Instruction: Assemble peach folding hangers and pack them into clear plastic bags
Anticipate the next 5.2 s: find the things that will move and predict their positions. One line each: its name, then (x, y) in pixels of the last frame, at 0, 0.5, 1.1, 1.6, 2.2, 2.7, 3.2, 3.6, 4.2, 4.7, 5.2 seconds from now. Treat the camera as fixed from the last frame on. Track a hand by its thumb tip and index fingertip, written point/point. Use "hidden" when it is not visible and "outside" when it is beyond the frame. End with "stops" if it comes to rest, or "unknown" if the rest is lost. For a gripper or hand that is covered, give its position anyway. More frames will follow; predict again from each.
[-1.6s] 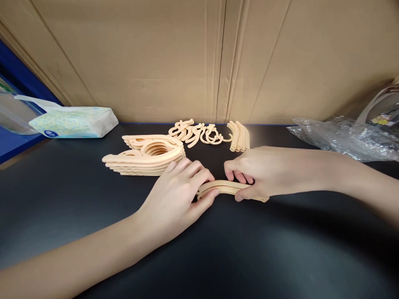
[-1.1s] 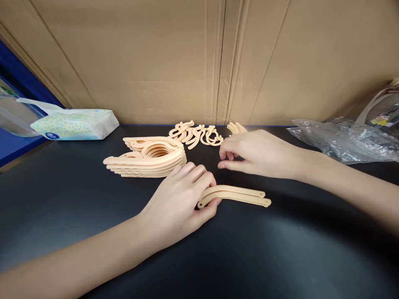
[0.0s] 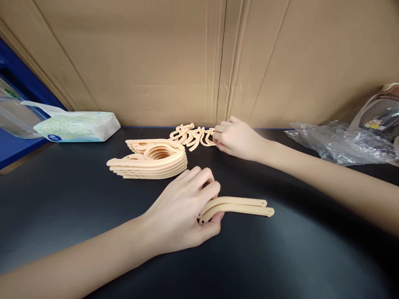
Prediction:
peach hanger hook: (212, 135) (212, 134) (224, 112) (246, 171) (258, 176) (257, 174) (259, 173) stops
pair of small peach hanger clips: (180, 132) (180, 132) (180, 132) (180, 132) (180, 132) (180, 132) (180, 132) (180, 130) (183, 122) (220, 180) (222, 178)
left hand: (217, 208)/(212, 208) (219, 211)/(214, 210) (219, 213)/(215, 210) (219, 213)/(215, 211) (219, 212)/(218, 208) (232, 213)/(217, 196) (189, 122)/(178, 124) (199, 131)/(179, 132) (197, 110)/(185, 116) (235, 174)/(225, 168) (235, 172)/(225, 174)
right hand: (219, 141)/(220, 144) (214, 131)/(215, 135) (231, 115)/(232, 116) (248, 161)/(246, 161) (250, 164)/(246, 172) (247, 168)/(245, 169) (251, 168)/(253, 172) (252, 169)/(253, 173) (253, 167)/(250, 167) stops

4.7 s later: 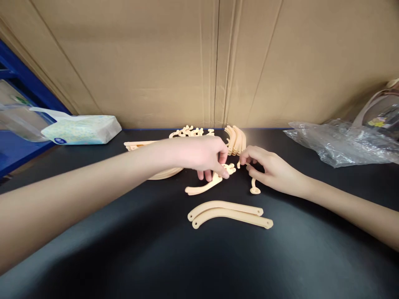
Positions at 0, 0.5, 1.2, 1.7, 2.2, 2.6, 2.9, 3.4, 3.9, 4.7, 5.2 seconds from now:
peach hanger hook: (254, 174) (254, 175) (254, 176) (254, 176) (248, 181) (246, 186) (246, 185) (240, 180) (234, 177) (237, 172) (238, 172)
left hand: (229, 175)/(220, 169) (230, 174)/(221, 176) (205, 189)/(211, 185) (200, 184)/(207, 177) (221, 207)/(229, 194) (225, 209)/(226, 203) (223, 206)/(222, 206) (221, 206)/(220, 206) (217, 200)/(216, 201) (217, 220)/(210, 217) (218, 200)/(209, 196)
right hand: (251, 169)/(245, 168) (251, 169)/(245, 169) (248, 168)/(244, 167) (241, 165)/(237, 163) (233, 168)/(228, 164) (231, 173)/(224, 162) (232, 171)/(224, 163) (230, 186)/(217, 170) (227, 190)/(228, 196) (228, 183)/(236, 190) (229, 185)/(237, 190)

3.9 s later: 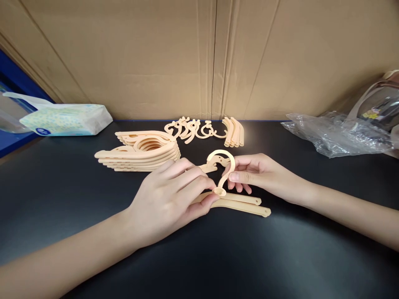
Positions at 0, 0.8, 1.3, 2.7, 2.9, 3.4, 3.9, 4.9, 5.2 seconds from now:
peach hanger arm: (231, 204) (231, 206) (229, 202) (194, 195) (197, 194) (198, 193) (196, 191) (197, 190) (190, 194)
peach hanger hook: (232, 166) (235, 160) (236, 161) (239, 156) (239, 153) (234, 160) (237, 159) (240, 160) (238, 163)
left hand: (214, 189)/(213, 191) (214, 210)/(207, 207) (215, 189)/(205, 185) (206, 193)/(210, 195) (210, 193)/(210, 199) (214, 193)/(223, 188) (215, 196)/(220, 188) (207, 190)/(216, 189) (212, 194)/(211, 195)
right hand: (225, 179)/(225, 185) (226, 172)/(233, 179) (227, 174)/(234, 179) (230, 165)/(234, 162) (231, 164)/(231, 157) (229, 168)/(223, 160) (229, 168)/(227, 162) (228, 172)/(235, 165) (226, 183)/(236, 169)

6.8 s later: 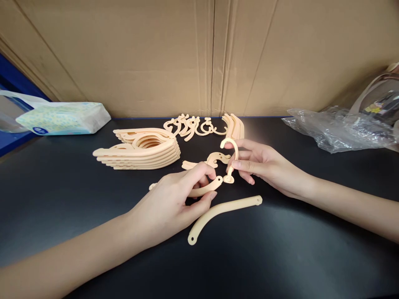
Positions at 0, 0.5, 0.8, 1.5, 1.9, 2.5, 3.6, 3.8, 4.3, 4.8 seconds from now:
left hand: (209, 191)/(213, 185) (208, 192)/(207, 192) (209, 192)/(206, 193) (217, 193)/(211, 191) (218, 195)/(215, 193) (215, 191)/(213, 191) (215, 190)/(214, 187) (217, 192)/(214, 188) (212, 183)/(210, 185) (207, 189)/(212, 190)
right hand: (228, 163)/(223, 150) (229, 161)/(223, 148) (228, 163)/(222, 147) (230, 161)/(225, 149) (229, 163)/(224, 152) (230, 168)/(225, 147) (230, 165)/(229, 146) (229, 163)/(227, 144) (227, 162)/(225, 145) (230, 158)/(225, 141)

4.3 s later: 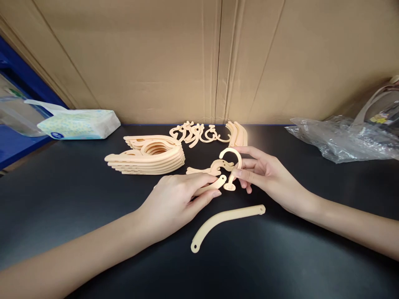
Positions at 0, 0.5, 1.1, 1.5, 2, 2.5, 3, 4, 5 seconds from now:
peach hanger arm: (195, 194) (197, 196) (198, 195) (198, 196) (197, 197) (196, 197) (195, 197) (193, 203) (183, 211)
peach hanger arm: (224, 216) (224, 216) (224, 216) (224, 216) (224, 216) (224, 216) (224, 216) (224, 216) (253, 197)
peach hanger hook: (239, 162) (240, 157) (239, 159) (241, 159) (244, 159) (246, 158) (244, 160) (239, 156) (217, 157)
left hand: (216, 190)/(214, 192) (211, 196)/(216, 198) (217, 196)/(218, 193) (216, 197)/(216, 194) (217, 195)/(216, 193) (216, 194)/(212, 195) (215, 194)/(213, 193) (213, 195)/(222, 189) (216, 183)/(223, 183)
right hand: (231, 170)/(229, 153) (234, 166)/(230, 149) (232, 169)/(230, 153) (232, 171)/(232, 154) (234, 171)/(235, 154) (235, 169)/(235, 148) (234, 169)/(234, 150) (234, 178)/(231, 142) (240, 205)/(239, 201)

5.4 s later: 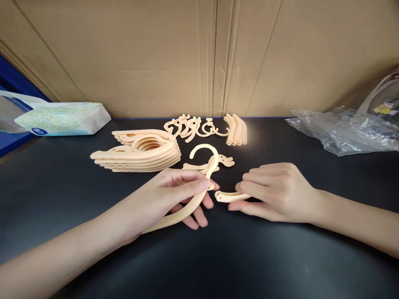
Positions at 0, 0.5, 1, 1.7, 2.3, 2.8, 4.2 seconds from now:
peach hanger arm: (176, 218) (176, 224) (175, 227) (175, 226) (175, 222) (163, 211) (198, 227)
peach hanger arm: (249, 194) (250, 192) (251, 197) (250, 204) (250, 203) (245, 198) (243, 177)
peach hanger hook: (216, 158) (221, 165) (222, 169) (226, 168) (225, 165) (233, 176) (231, 168)
left hand: (217, 179)/(219, 197) (217, 190)/(228, 198) (219, 197)/(226, 198) (219, 202)/(231, 199) (220, 194)/(228, 195) (215, 205)/(203, 221) (220, 230)/(226, 220)
right hand: (230, 204)/(249, 199) (228, 202)/(250, 196) (225, 207)/(250, 205) (225, 213)/(249, 212) (227, 207)/(248, 208) (219, 215)/(250, 203) (235, 179)/(236, 182)

